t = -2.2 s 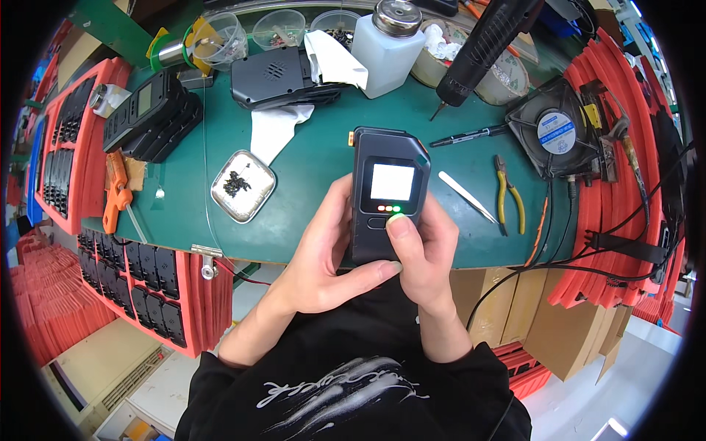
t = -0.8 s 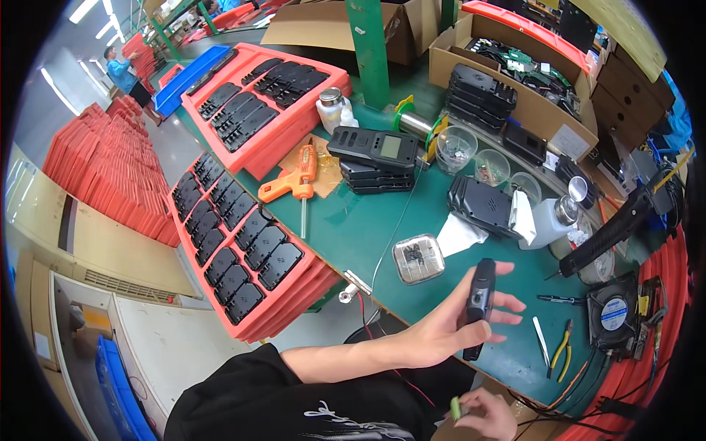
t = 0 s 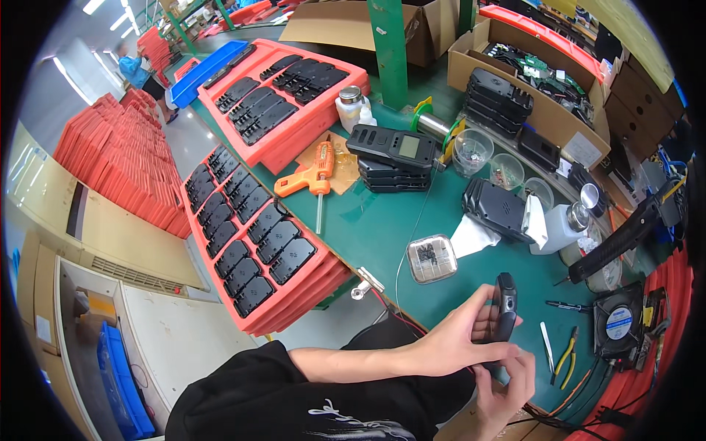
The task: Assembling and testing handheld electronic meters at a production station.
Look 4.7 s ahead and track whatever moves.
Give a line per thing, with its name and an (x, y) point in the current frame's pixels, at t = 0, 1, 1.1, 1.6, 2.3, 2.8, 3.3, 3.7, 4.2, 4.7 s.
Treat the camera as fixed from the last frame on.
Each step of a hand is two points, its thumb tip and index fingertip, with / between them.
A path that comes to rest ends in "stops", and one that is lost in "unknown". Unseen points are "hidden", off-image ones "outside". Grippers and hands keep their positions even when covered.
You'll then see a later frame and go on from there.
black meter back cover: hidden (515, 314) (520, 325) (513, 309) (516, 298) stops
black electric screwdriver: (620, 239) (620, 239) (620, 239) (620, 239) (600, 258) (593, 362) (559, 356) (548, 347) (544, 346) (540, 347)
left hand: (511, 351)/(510, 300) (502, 358)/(508, 298) (500, 360)/(507, 301) (465, 331)/(481, 300) (472, 343)/(492, 305) stops
right hand: (488, 365)/(503, 353) (508, 361)/(514, 348) (515, 361)/(520, 349) (529, 339)/(535, 325) (615, 230)/(640, 224) unknown

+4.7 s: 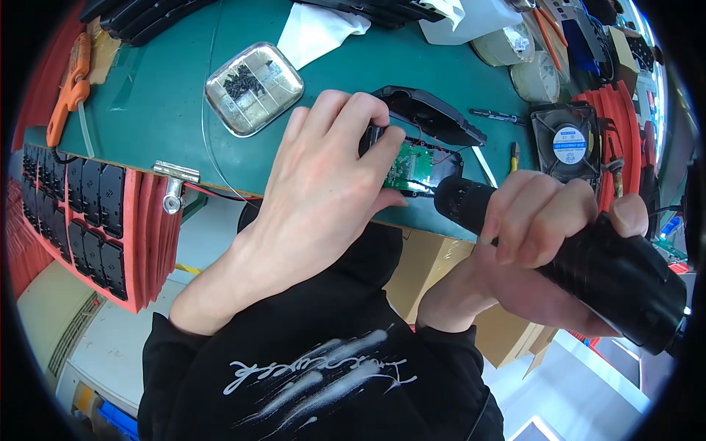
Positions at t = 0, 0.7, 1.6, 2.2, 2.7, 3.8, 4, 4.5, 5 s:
black electric screwdriver: (565, 251) (566, 251) (545, 232) (567, 198) (562, 192) (569, 202) (568, 200) (571, 204) (579, 215)
right hand: (600, 362)/(622, 197) (605, 290)/(619, 182) (580, 276)/(607, 197) (643, 298)/(642, 143) (642, 300)/(631, 119) (641, 345)/(635, 91) (646, 323)/(640, 88) (653, 310)/(666, 145) unknown

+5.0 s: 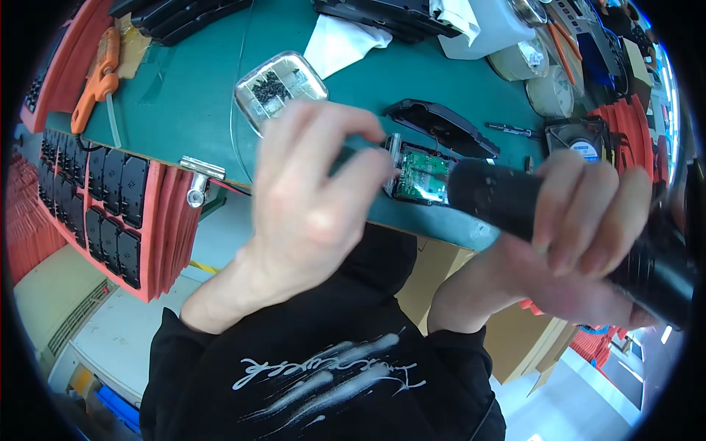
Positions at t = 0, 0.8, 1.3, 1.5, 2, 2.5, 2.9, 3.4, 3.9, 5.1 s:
black electric screwdriver: (576, 224) (491, 44) (492, 52) (525, 94) (553, 171) (556, 188) (567, 214) (590, 224) (582, 215) (609, 211)
small black screw: hidden hidden hidden (253, 103) (285, 141) (317, 150) (367, 171) hidden hidden hidden
left hand: (367, 170)/(374, 150) (259, 139)/(244, 116) (269, 139)/(252, 117) (281, 138)/(263, 118) (310, 151)/(303, 132) (321, 158)/(324, 140) (355, 175)/(359, 155) (397, 219)/(408, 144) (401, 210)/(411, 142) (400, 207)/(410, 141)

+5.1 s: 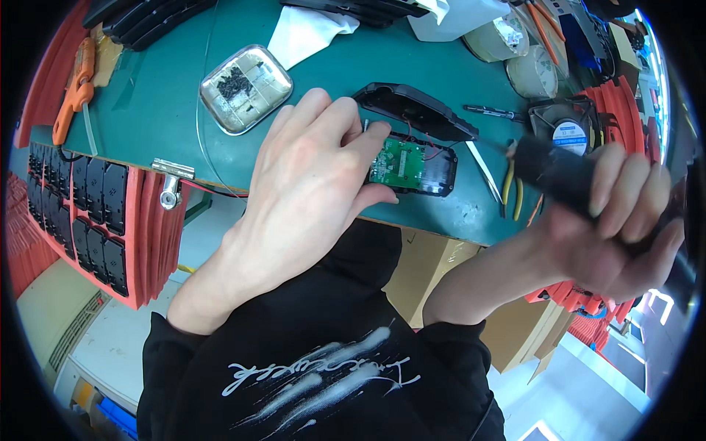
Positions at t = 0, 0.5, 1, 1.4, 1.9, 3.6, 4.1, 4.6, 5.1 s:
black handheld meter: (406, 164) (406, 164) (406, 164) (410, 179) (409, 173) (406, 163) (378, 135) (375, 123) (377, 124)
black meter back cover: (417, 109) (417, 109) (414, 147) (395, 169) (397, 167) hidden hidden hidden hidden
black electric screwdriver: (601, 193) (554, 41) stops
left hand: (380, 197)/(387, 128) (380, 198)/(386, 129) (362, 196)/(368, 142) (339, 195)/(342, 154) (344, 201)/(354, 158) (420, 202)/(415, 156) (373, 195)/(404, 128) (388, 156)/(389, 110) (400, 158)/(392, 121)
right hand: (667, 228)/(685, 192) (578, 87)/(583, 77) (450, 185)/(456, 167) (420, 213)/(443, 195) (410, 211)/(439, 190) (434, 202)/(422, 201) (393, 260)/(396, 239) (380, 185)/(391, 159) (379, 194)/(381, 163)

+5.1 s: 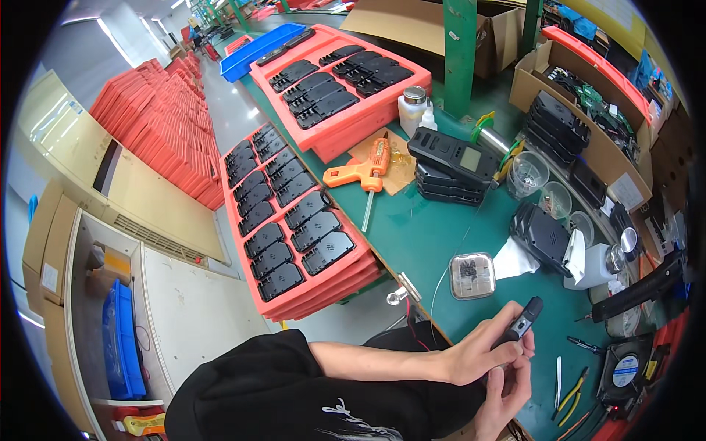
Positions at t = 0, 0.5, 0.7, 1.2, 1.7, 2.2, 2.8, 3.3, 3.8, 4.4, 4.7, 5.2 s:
black handheld meter: (520, 327) (527, 329) (516, 346) (534, 354) (525, 356) (533, 350) (532, 353) (531, 353) stops
left hand: (522, 348)/(526, 329) (523, 353)/(532, 330) (524, 353)/(529, 329) (512, 390)/(541, 327) (495, 402)/(536, 324) (498, 398)/(539, 320) (493, 402)/(538, 324) (499, 397)/(541, 324) (512, 316)/(521, 334) (520, 325)/(529, 336) (520, 343)/(529, 340) (518, 360)/(532, 340)
right hand: (496, 366)/(506, 350) (496, 369)/(507, 352) (502, 367)/(521, 348) (531, 366)/(541, 339) (524, 365)/(540, 335) (527, 361)/(543, 333) (524, 365)/(542, 334) (521, 363)/(539, 334) (515, 368)/(528, 335) (514, 369)/(526, 336) (513, 369)/(527, 336) (514, 369)/(534, 334)

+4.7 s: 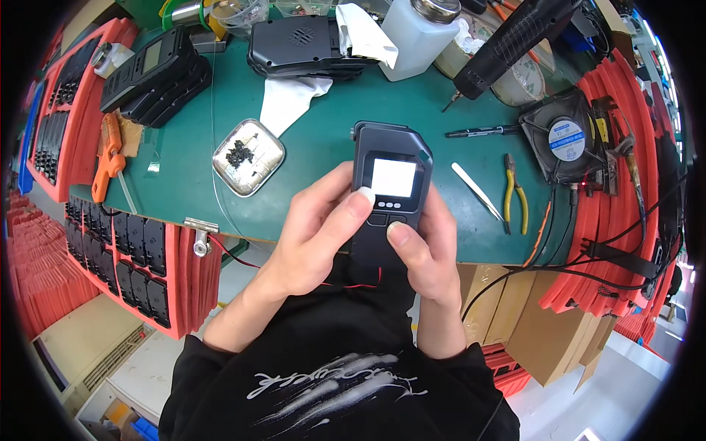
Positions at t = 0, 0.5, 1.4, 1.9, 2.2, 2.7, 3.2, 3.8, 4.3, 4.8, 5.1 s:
black handheld meter: (388, 195) (389, 194) (373, 183) (376, 186) (385, 204) (382, 184) (385, 197) stops
left hand: (363, 194)/(385, 176) (379, 217)/(388, 174) (393, 228)/(381, 169) (399, 233)/(372, 168) (402, 256)/(379, 183) (391, 208)/(385, 170) (347, 176)/(378, 182) (352, 180)/(378, 182) unknown
right hand: (389, 227)/(385, 170) (391, 227)/(390, 164) (365, 260)/(361, 201) (356, 269)/(360, 229) (359, 271)/(365, 232) (365, 243)/(365, 209) (379, 225)/(368, 204) (380, 229)/(367, 205) stops

